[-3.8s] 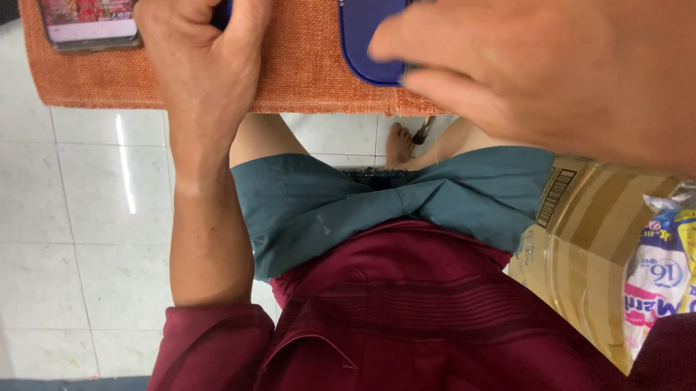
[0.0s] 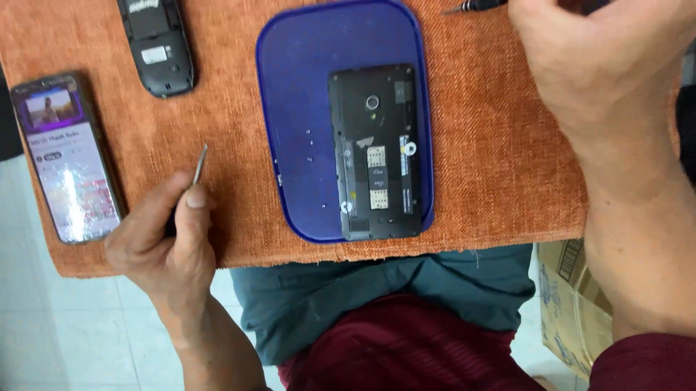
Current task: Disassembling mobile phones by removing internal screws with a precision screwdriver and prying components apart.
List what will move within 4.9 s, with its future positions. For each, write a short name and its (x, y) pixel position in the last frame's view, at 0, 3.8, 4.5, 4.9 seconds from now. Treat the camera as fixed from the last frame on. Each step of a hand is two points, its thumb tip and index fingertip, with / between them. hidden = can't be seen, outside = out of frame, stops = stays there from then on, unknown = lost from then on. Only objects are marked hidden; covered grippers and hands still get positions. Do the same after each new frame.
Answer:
black smartphone with back cover removed: (376, 152) (384, 119) (390, 128) (390, 128)
blue-handled flat screwdriver: (187, 198) (184, 146) stops
left hand: (194, 185)/(186, 171) (472, 190)/(446, 161) (191, 189)/(191, 185) (190, 184)/(191, 179)

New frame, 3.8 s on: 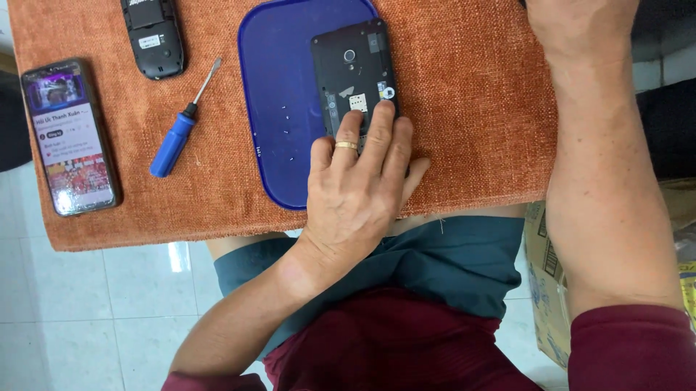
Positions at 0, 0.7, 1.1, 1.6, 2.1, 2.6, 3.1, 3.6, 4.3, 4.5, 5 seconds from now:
black precision screwdriver: hidden hidden hidden (514, 93) (518, 71) (484, 149) (485, 156) stops
left hand: (430, 149)/(404, 121) (181, 153)/(181, 149) (180, 148)/(182, 145) (182, 148)/(193, 153) (182, 152)/(194, 158) (185, 150)/(195, 153) (183, 150)/(193, 153) (202, 142)/(182, 124) (198, 128)/(166, 95) stops

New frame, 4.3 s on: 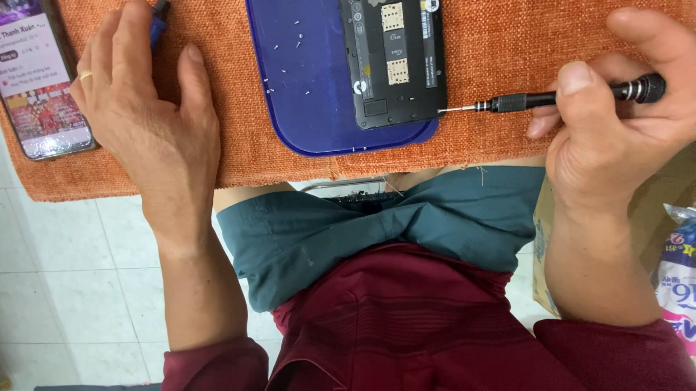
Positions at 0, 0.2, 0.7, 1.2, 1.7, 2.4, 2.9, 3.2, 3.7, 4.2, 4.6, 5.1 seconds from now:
black precision screwdriver: (550, 99) (550, 99) (549, 100) (547, 102) (550, 103) (554, 105) (546, 106) (545, 108) (564, 127) (542, 115) (534, 122) (488, 107)
left hand: (188, 50)/outside (188, 49)/outside (188, 50)/(145, 4) (202, 75)/(185, 50) (434, 133)/(436, 116) (437, 127)/(433, 118) (431, 129)/(428, 121) (432, 130)/(428, 120) (424, 134)/(423, 125) (422, 136)/(422, 125) (426, 133)/(423, 125) (222, 78)/(221, 70)
right hand: (576, 69)/(614, 24) (575, 67)/(616, 25) (572, 65)/(613, 26) (570, 67)/(615, 32) (572, 71)/(619, 33) (574, 69)/(625, 29) (563, 72)/(620, 27) (564, 77)/(614, 38) (580, 94)/(638, 50) (564, 80)/(620, 31) (520, 95)/(540, 39) (442, 90)/(436, 48)

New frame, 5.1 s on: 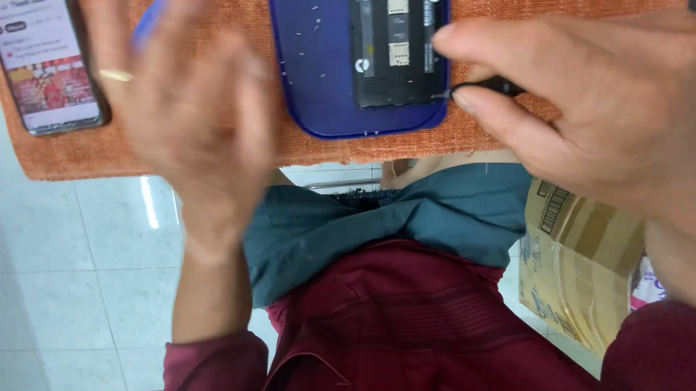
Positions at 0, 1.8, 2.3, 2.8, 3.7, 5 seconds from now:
black smartphone with back cover removed: (398, 20) outside outside (142, 80) outside outside
black precision screwdriver: (498, 87) hidden (608, 193) (472, 308) (424, 236) (419, 221)
left hand: (245, 50)/(246, 42) (414, 4)/outside (428, 17)/outside (154, 22)/(72, 23) outside outside

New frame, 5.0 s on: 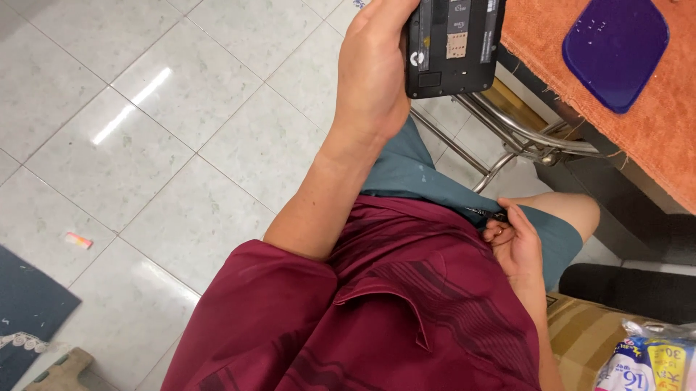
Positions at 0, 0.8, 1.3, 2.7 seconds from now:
black smartphone with back cover removed: (458, 20) (442, 0) outside outside
left hand: outside/(429, 8) outside outside outside
right hand: (512, 207)/(500, 200) (511, 209)/(501, 201) (510, 207)/(501, 199) outside

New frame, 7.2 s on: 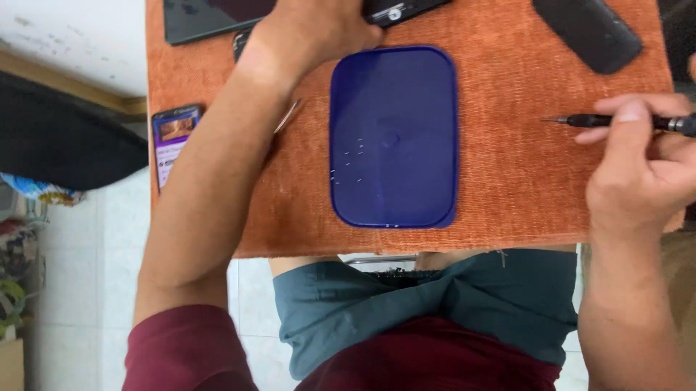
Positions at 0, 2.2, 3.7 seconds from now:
black precision screwdriver: (620, 122) (602, 127) (411, 95)
silver-edged smartphone with exposed back: hidden (373, 102) (406, 156)
right hand: (641, 102)/(613, 109) (635, 116)/(611, 117) (414, 45)/(432, 94)

